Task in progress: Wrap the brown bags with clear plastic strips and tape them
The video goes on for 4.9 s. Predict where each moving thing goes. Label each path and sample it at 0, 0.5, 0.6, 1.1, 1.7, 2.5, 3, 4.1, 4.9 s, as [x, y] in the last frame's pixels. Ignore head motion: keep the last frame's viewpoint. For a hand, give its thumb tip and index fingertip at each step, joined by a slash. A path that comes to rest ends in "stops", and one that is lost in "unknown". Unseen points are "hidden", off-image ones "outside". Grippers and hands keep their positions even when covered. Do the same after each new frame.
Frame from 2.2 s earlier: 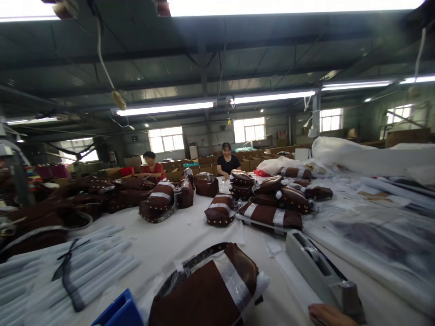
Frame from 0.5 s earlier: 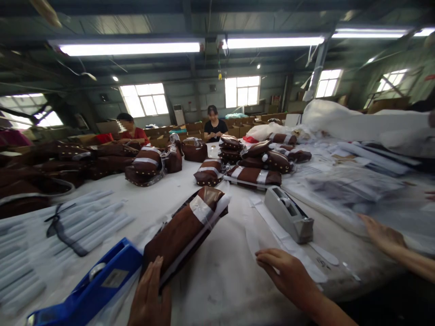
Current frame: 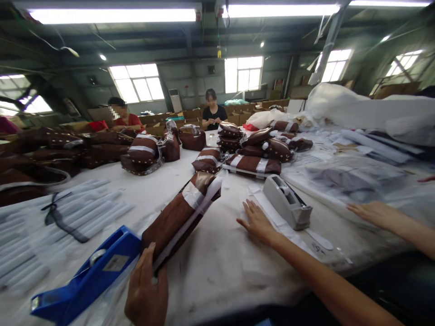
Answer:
brown leather handbag: [182, 220] [182, 212] [184, 209] [185, 210] [164, 197] [222, 217] stops
clear plastic strip: [253, 249] hidden hidden hidden [216, 258] [226, 287] [226, 271] [228, 270] [180, 201]
left hand: [159, 263]/[149, 245] [187, 209]/[181, 201] [196, 198]/[191, 191] [193, 185]/[203, 183] [141, 241]/[123, 230] [204, 254]/[212, 241] stops
right hand: [237, 220]/[243, 205] [205, 237]/[198, 226] [204, 232]/[198, 225] [204, 232]/[198, 224] [192, 232]/[190, 215] [205, 203]/[197, 205] [191, 207]/[187, 213] [193, 204]/[190, 209] [181, 190]/[178, 192]

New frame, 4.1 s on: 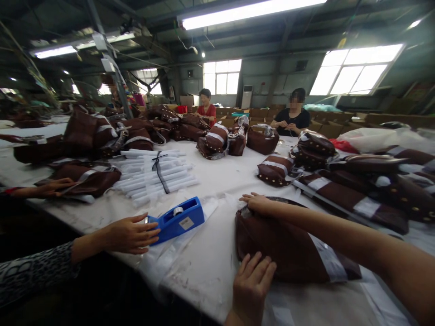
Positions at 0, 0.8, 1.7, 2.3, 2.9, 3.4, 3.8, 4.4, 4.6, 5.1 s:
clear plastic strip: [280, 306] [257, 203] [260, 205] [254, 199] [263, 236] [265, 243] [265, 241] [264, 241] stops
left hand: [268, 273]/[277, 265] [267, 273]/[277, 264] [269, 276]/[279, 265] [268, 275]/[279, 266] [258, 275]/[267, 262] [262, 278]/[277, 267] [263, 278]/[279, 267] [263, 278]/[275, 266] [264, 281]/[274, 267] [264, 276]/[273, 267]
right hand: [253, 208]/[248, 212] [255, 192]/[251, 193] [246, 192]/[250, 188] [247, 181]/[252, 167] [281, 267]/[266, 260] outside/[291, 311] [294, 320]/[280, 310] outside/[287, 325] [297, 309]/[285, 304] outside

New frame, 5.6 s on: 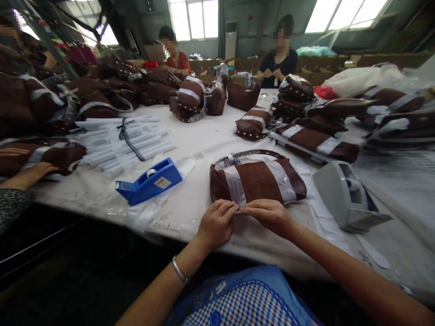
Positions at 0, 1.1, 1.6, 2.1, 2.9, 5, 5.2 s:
brown leather handbag: [257, 181] [257, 181] [252, 184] [251, 184] [250, 184] [249, 185] [246, 185]
piece of clear tape: hidden hidden [379, 195] [406, 202] hidden hidden [287, 249]
left hand: [234, 219]/[239, 207] [235, 209]/[240, 202] [235, 210]/[239, 200] [236, 210]/[240, 200] [237, 210]/[239, 199] [231, 207]/[229, 186] [232, 208]/[229, 185]
right hand: [250, 214]/[239, 210] [237, 194]/[233, 182] [377, 196]/[376, 200] [421, 202]/[407, 202] [429, 259]/[403, 246] unknown

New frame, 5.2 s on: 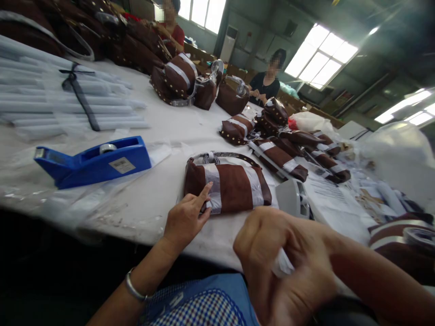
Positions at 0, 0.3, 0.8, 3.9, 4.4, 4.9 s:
brown leather handbag: [228, 187] [225, 185] [227, 186] hidden [390, 160] [390, 160]
brown leather handbag: [179, 73] [179, 73] [179, 73] [185, 76] [181, 76] [193, 134]
piece of clear tape: [282, 263] [212, 198] [211, 195] hidden hidden hidden
left hand: [207, 208]/[210, 184] [207, 209]/[208, 182] [208, 209]/[206, 182] [198, 95]/[196, 91] [201, 86]/[196, 85] [225, 21]/[221, 33]
right hand: [252, 307]/[246, 288] [216, 205]/[222, 203] [210, 193]/[218, 183] unknown

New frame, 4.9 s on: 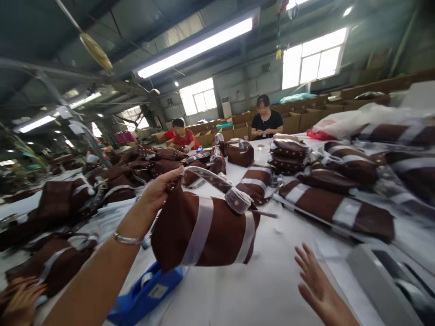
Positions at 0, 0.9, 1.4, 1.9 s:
brown leather handbag: [205, 228] outside [242, 322] outside
left hand: [184, 171]/[186, 175] [188, 230]/[194, 236] [178, 249]/[189, 243] unknown
right hand: [303, 283]/[307, 249] [319, 310]/[316, 266] [295, 286]/[288, 263] [285, 289]/[271, 270]

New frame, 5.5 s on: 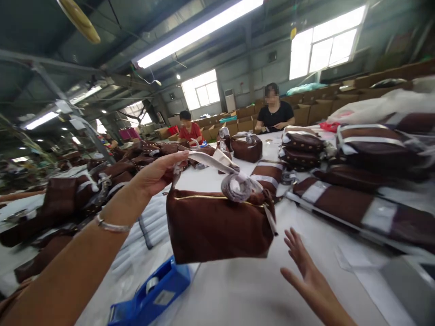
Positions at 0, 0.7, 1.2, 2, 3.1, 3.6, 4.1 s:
brown leather handbag: [219, 225] [272, 299] [269, 285] [267, 281] [263, 285] [259, 262] [273, 316]
left hand: [189, 153]/[188, 157] outside/[248, 302] outside/[244, 317] [234, 323]/[256, 325] outside/[259, 320] [228, 308]/[238, 279] outside
right hand: [283, 265]/[293, 232] outside outside outside outside outside/[328, 316] outside

